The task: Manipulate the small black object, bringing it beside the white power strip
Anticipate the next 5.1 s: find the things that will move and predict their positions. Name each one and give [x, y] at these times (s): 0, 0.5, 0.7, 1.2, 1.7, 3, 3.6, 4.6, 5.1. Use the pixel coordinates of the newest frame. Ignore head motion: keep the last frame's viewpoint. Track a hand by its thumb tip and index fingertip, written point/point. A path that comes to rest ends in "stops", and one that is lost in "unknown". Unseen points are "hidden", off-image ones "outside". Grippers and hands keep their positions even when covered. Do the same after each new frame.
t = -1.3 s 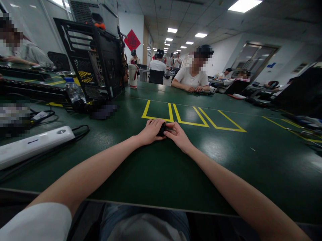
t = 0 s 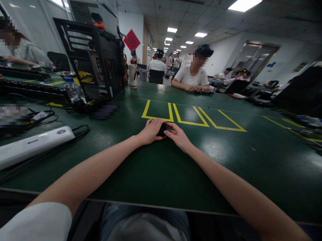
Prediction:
small black computer mouse: [162, 129] [162, 129] [162, 129] [162, 129] [162, 129] [163, 130] [158, 124] [145, 240] [61, 173]
left hand: [165, 137]/[167, 124] [165, 137]/[167, 124] [164, 137]/[167, 124] [164, 137]/[167, 124] [163, 137]/[167, 124] [164, 137]/[167, 123] [163, 128]/[160, 120] outside/[166, 231] [75, 176]/[83, 160]
right hand: [165, 132]/[165, 124] [165, 132]/[165, 125] [165, 134]/[166, 126] [165, 134]/[166, 126] [166, 134]/[166, 125] [172, 133]/[167, 128] [164, 134]/[167, 122] outside/[142, 214] [259, 173]/[262, 165]

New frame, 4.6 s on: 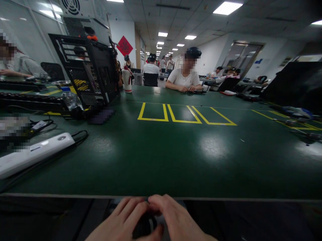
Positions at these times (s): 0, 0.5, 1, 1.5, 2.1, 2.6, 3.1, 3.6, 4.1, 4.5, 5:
small black computer mouse: [145, 225] [66, 174] [52, 167] [78, 151] [157, 124] [158, 128] stops
left hand: [145, 234]/[163, 215] [79, 176]/[85, 161] [62, 167]/[66, 155] [85, 154]/[87, 145] [158, 130]/[159, 116] [160, 134]/[163, 121] stops
right hand: [146, 240]/[141, 204] [241, 159]/[244, 153] [232, 161]/[233, 158] [226, 162]/[226, 159] [162, 123]/[161, 123] [162, 127]/[161, 123] [159, 128]/[160, 123] [160, 127]/[161, 123] [160, 126]/[160, 125] [159, 127]/[159, 125] [160, 124]/[160, 124]

